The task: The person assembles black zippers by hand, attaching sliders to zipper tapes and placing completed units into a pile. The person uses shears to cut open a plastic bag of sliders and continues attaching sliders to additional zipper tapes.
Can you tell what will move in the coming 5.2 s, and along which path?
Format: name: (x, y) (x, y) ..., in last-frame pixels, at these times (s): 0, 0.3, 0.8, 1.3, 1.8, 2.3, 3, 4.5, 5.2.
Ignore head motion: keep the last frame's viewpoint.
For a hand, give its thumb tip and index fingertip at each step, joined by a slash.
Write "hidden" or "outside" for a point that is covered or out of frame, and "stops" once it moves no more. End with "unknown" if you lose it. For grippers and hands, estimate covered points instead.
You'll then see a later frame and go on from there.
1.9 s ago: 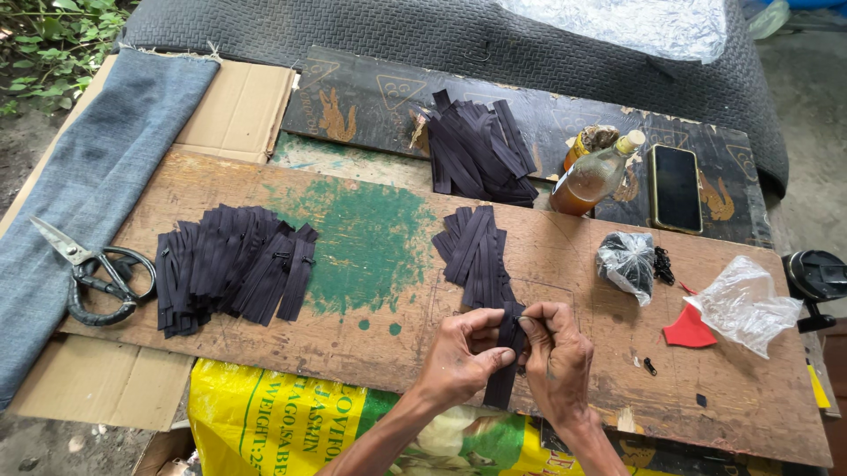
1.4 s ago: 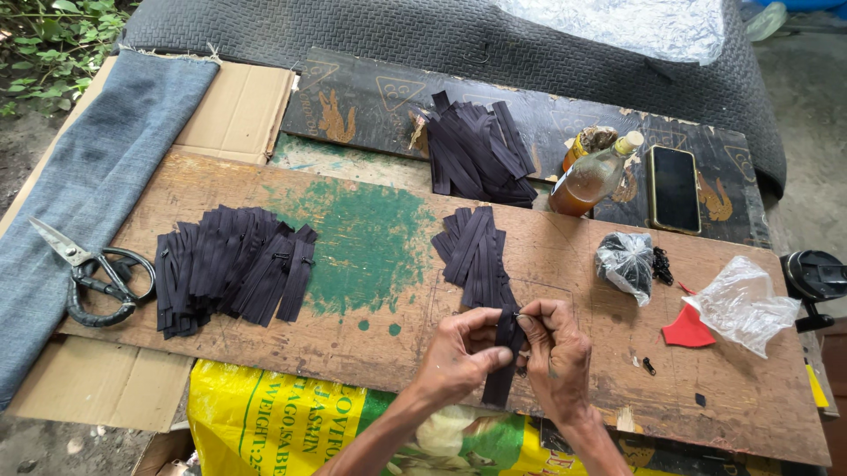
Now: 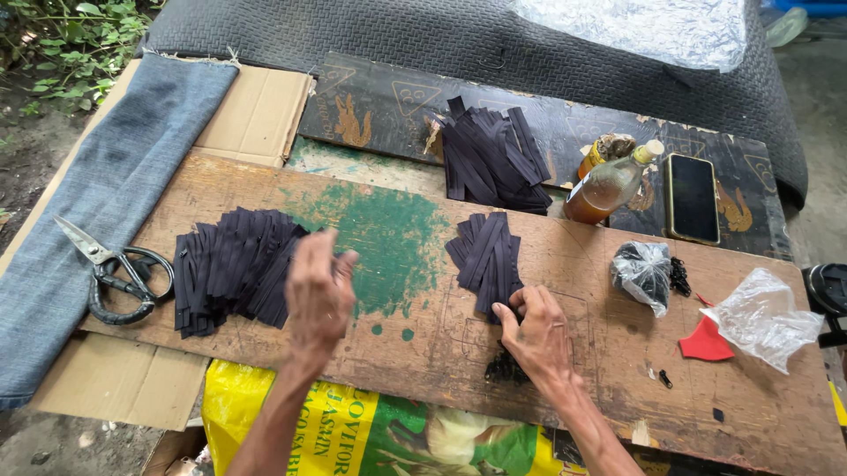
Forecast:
black zipper: (380, 312) (338, 295) stops
black zipper: hidden hidden (497, 335) (508, 347) (510, 348) (518, 331) (459, 355) (488, 379) (508, 384)
black zipper tape: (511, 284) (517, 301) (526, 309) stops
left hand: (357, 250)/(336, 233) (478, 330)/(481, 328) (503, 340)/(504, 334) (510, 337)/(512, 325) (508, 331)/(510, 333) (523, 343)/(518, 330) (466, 319)/(467, 330) (500, 346)/(503, 344) (518, 373)/(517, 373)
right hand: (499, 307)/(513, 305) (519, 318)/(526, 318) (533, 324)/(528, 310) (522, 341)/(521, 330) (520, 340)/(517, 333) (536, 326)/(532, 319) (533, 339)/(522, 335) (536, 363)/(530, 345) (532, 373)/(527, 360)

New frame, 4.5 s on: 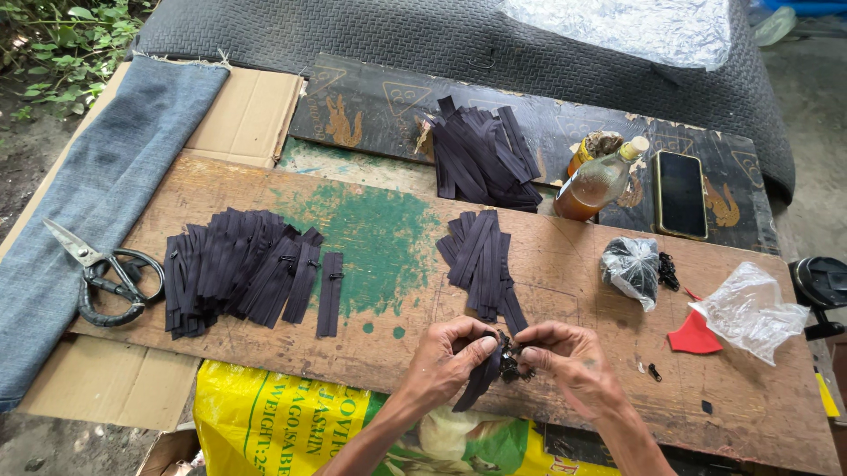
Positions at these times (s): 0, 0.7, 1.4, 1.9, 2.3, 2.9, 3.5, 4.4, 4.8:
black zipper: (482, 374) (502, 379) (514, 382) (511, 383) (511, 383) (511, 366) (519, 366) (519, 374) (517, 377)
left hand: (493, 341)/(497, 339) (512, 368)/(511, 368) (528, 361)/(531, 361) (527, 357)/(530, 364) (525, 356)/(528, 363) (512, 335)/(516, 344) (515, 352)/(512, 362) (518, 363)/(510, 371) (518, 357)/(520, 362)
right hand: (530, 358)/(524, 340) (526, 368)/(521, 356) (551, 352)/(546, 341) (546, 356)/(539, 345) (542, 358)/(536, 349) (542, 342)/(532, 321) (534, 365)/(532, 322) (531, 375)/(521, 351) (533, 370)/(530, 345)

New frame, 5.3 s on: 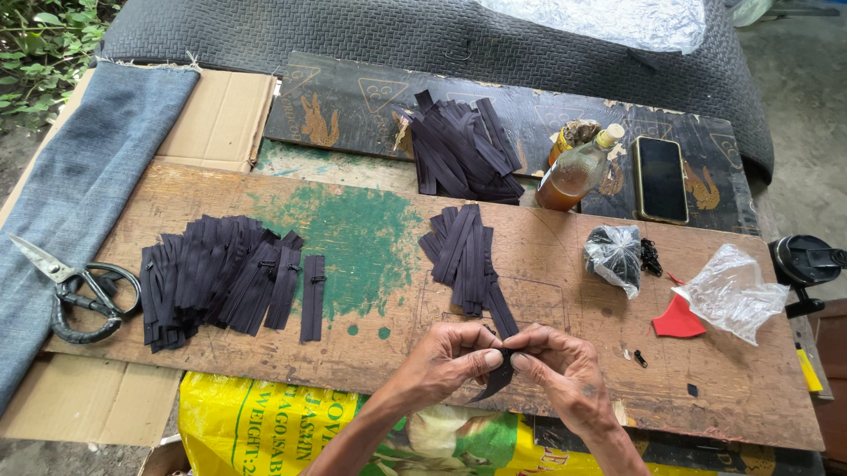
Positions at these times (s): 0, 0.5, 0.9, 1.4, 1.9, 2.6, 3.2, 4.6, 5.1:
black zipper: (499, 374) (501, 374) (501, 374) (498, 377) (493, 372) (490, 367) (482, 360) (465, 375) (306, 320)
left hand: (499, 356)/(502, 359) (502, 354)/(502, 358) (499, 350)/(500, 353) (499, 346)/(497, 352) (496, 339)/(495, 346) (490, 330)/(494, 339) (480, 317)/(481, 329) (460, 326)/(464, 337) (303, 268)/(289, 252)
right hand: (515, 363)/(510, 345) (514, 360)/(512, 350) (514, 358)/(518, 348) (513, 356)/(515, 347) (507, 353)/(511, 344) (500, 353)/(499, 334) (499, 352)/(496, 349) (474, 348)/(473, 344) (543, 344)/(537, 333)

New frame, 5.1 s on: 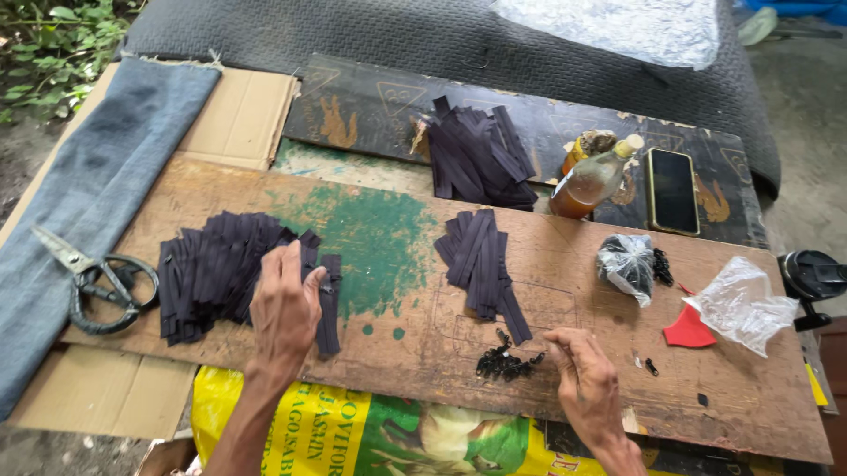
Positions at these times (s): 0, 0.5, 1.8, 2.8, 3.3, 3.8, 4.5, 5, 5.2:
black zipper: (324, 317) (345, 308) stops
plastic bag of black sliders: (626, 264) (626, 264) (629, 266) (588, 299) (574, 308) (577, 311) (577, 313) (586, 319) (577, 323)
left hand: (321, 266)/(307, 250) (467, 316)/(465, 295) (568, 296)/(573, 289) (563, 310)/(570, 274) (561, 315)/(566, 285) (567, 314)/(572, 289) (571, 319)/(583, 296) (582, 324)/(588, 311) (550, 307)/(549, 283)
right hand: (554, 349)/(548, 338) (499, 379)/(506, 345) (634, 263)/(627, 262) (605, 295)/(598, 289) (584, 316)/(589, 310) (602, 319)/(595, 304) (600, 326)/(597, 331) (607, 327)/(595, 319) (609, 321)/(599, 311)

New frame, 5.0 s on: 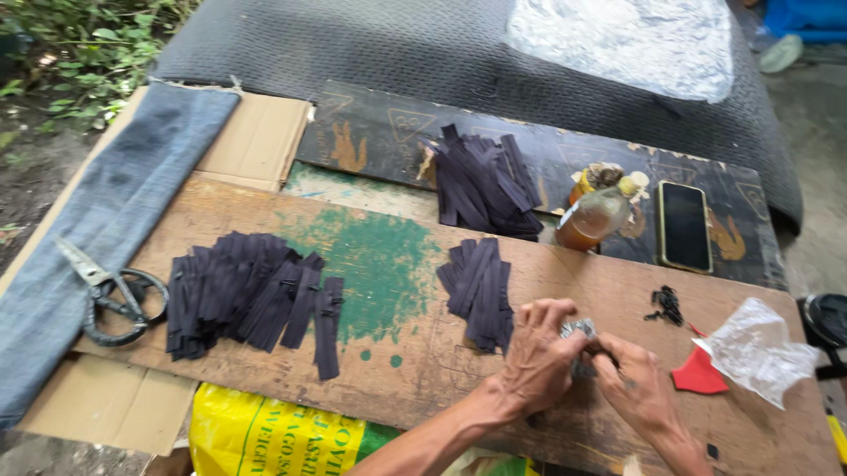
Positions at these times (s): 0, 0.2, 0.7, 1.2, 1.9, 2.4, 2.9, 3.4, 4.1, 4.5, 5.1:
black-handled shears: (110, 290) (110, 290) (94, 290) (236, 304) (484, 329) (508, 327) (515, 324) (483, 316) (364, 300) (344, 287) (344, 289)
plastic bag of black sliders: (578, 344) (570, 348) (558, 337) (565, 332) (565, 333) (565, 334) (566, 331) (568, 332) (564, 332) (562, 326) (571, 324)
left hand: (574, 349)/(579, 337) (539, 333)/(538, 308) (132, 310)/(86, 328) unknown
right hand: (601, 353)/(590, 343) (603, 346)/(594, 335) (594, 336)/(583, 326) (588, 332)/(585, 327) (594, 328)/(590, 322) (596, 328)/(592, 324) (599, 331)/(588, 325) (630, 318)/(621, 315) (604, 310)/(596, 313) (594, 333)/(579, 320) (593, 302)/(594, 304)

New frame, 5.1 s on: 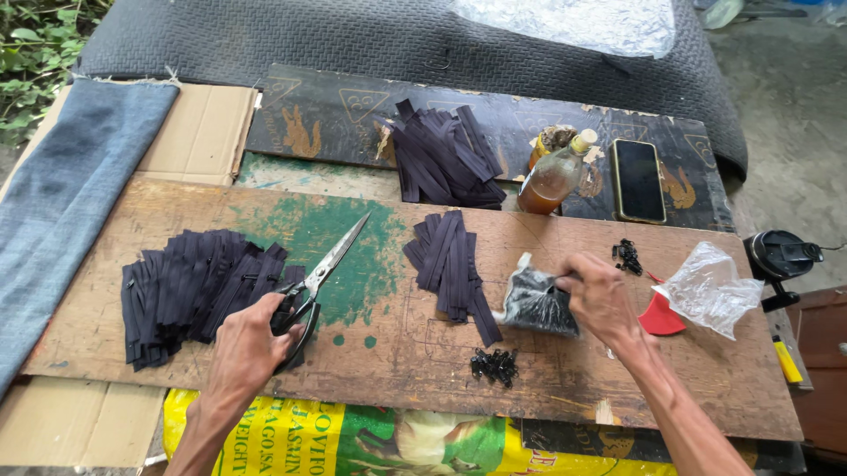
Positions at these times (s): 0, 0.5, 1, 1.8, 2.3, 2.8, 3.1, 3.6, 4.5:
black zipper tape: (483, 315) (483, 315) (483, 315) (483, 315) (483, 315) (483, 315) (483, 315) (483, 315) (466, 308)
black-handled shears: (310, 287) (323, 291) (332, 293) (326, 298) (69, 248) (41, 293) (56, 294) (65, 296) (65, 296)
left hand: (300, 325)/(283, 303) (314, 325)/(291, 311) (314, 333)/(303, 323) (312, 332)/(299, 316) (85, 316)/(53, 300) (66, 326)/(40, 326) (73, 327)/(47, 333) (425, 339)/(435, 331) (448, 363)/(461, 348)
right hand: (560, 279)/(562, 280) (569, 316)/(575, 305) (560, 307)/(561, 302) (529, 345)/(529, 339) (505, 369)/(499, 353) (582, 323)/(583, 316) (560, 315)/(561, 307) (529, 313)/(537, 287) (533, 338)/(539, 325)

